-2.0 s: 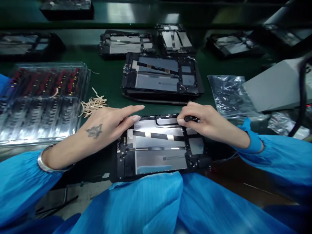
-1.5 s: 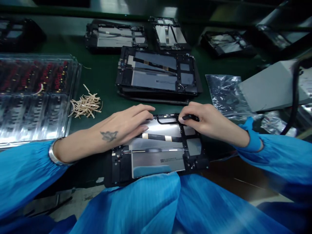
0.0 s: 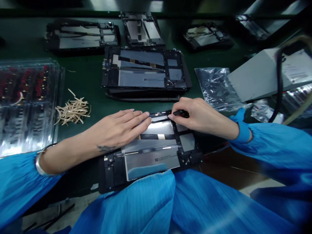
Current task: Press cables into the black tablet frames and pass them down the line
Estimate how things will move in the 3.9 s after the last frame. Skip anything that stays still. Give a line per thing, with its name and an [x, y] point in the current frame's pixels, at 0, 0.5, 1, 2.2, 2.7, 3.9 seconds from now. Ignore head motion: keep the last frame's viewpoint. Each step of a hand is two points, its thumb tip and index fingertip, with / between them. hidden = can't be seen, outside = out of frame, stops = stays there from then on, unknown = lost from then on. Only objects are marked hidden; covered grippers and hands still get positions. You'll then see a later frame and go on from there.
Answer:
black tablet frame: [150, 147] [150, 147] [150, 148] hidden [185, 125] [135, 153]
black tweezers: [181, 114] [180, 115] [238, 158] outside [245, 126] hidden
left hand: [138, 132]/[150, 123] [138, 130]/[151, 122] [151, 119]/[164, 115] unknown
right hand: [171, 116]/[174, 118] [173, 117]/[175, 119] [218, 150]/[178, 141] [268, 128]/[285, 110] [218, 113]/[209, 97] unknown

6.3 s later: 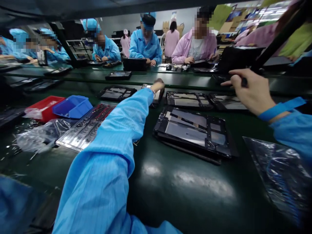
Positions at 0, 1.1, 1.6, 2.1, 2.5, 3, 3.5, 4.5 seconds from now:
black tablet frame: hidden hidden [189, 191] outside [223, 224] [204, 210] [191, 201] [181, 212]
black tweezers: [241, 81] outside outside outside hidden hidden hidden [206, 160]
right hand: [233, 79]/[228, 73] outside outside outside unknown

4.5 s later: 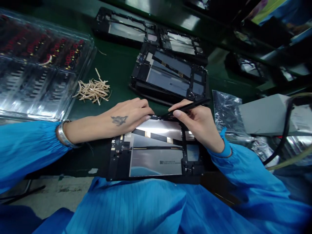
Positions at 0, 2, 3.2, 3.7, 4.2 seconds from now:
black tweezers: [188, 107] [176, 104] [163, 113] [171, 95] [179, 87]
thin black flex cable: hidden hidden [145, 102] [146, 97] [150, 87]
left hand: [150, 118]/[152, 117] outside/[22, 0] [133, 104]/[129, 109] [89, 87]/[103, 85] [151, 100]/[138, 109]
right hand: [172, 110]/[169, 111] [153, 103]/[143, 109] [147, 111]/[140, 113] [147, 101]/[147, 105] [155, 92]/[151, 85]

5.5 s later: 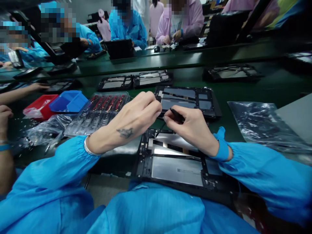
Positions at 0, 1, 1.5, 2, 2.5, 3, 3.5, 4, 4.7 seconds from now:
black tweezers: [176, 116] [188, 108] [191, 114] [210, 137] [208, 136] [207, 135] [209, 134] [209, 135] [206, 135]
thin black flex cable: [160, 129] [163, 109] [167, 115] [185, 138] [184, 137] [185, 137] [188, 137] [187, 137] [185, 137]
left hand: [157, 111]/[156, 114] [162, 111]/[160, 114] [159, 117]/[161, 117] [160, 124]/[164, 122] [169, 140]/[173, 136] [167, 139]/[173, 139] [171, 140]/[177, 138] [168, 137]/[179, 130] [169, 139]/[174, 137]
right hand: [166, 118]/[169, 124] [168, 109]/[167, 113] [173, 115]/[175, 119] [198, 138]/[201, 143] [198, 137]/[200, 141] stops

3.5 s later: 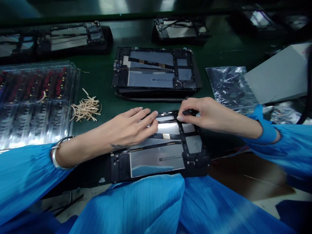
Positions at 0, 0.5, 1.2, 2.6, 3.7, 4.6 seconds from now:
black tweezers: [189, 113] [188, 114] [186, 114] [185, 113] [186, 114] [219, 196]
left hand: [147, 129]/[154, 123] [144, 126]/[155, 115] [145, 127]/[151, 123] [147, 128]/[152, 123] [145, 130]/[157, 122] [160, 117]/[169, 113]
right hand: [177, 118]/[181, 120] [177, 117]/[180, 120] [176, 117]/[179, 119] [176, 116]/[177, 118] [176, 117]/[180, 120] [237, 202]/[165, 169]

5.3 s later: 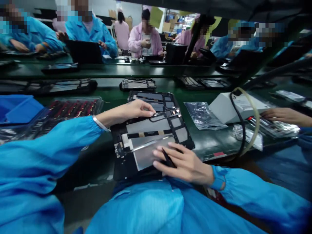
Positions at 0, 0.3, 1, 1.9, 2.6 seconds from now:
black tablet frame: [152, 140] [167, 123] [169, 124] [149, 151] [152, 149]
black tweezers: [168, 158] [212, 118] [200, 126] [173, 155] [168, 166]
left hand: [157, 115]/[156, 116] [154, 105]/[153, 106] [147, 108]/[140, 118] unknown
right hand: [165, 165]/[156, 160] [187, 131]/[185, 127] [185, 120]/[182, 114] [164, 165]/[150, 162] [159, 174]/[152, 166]

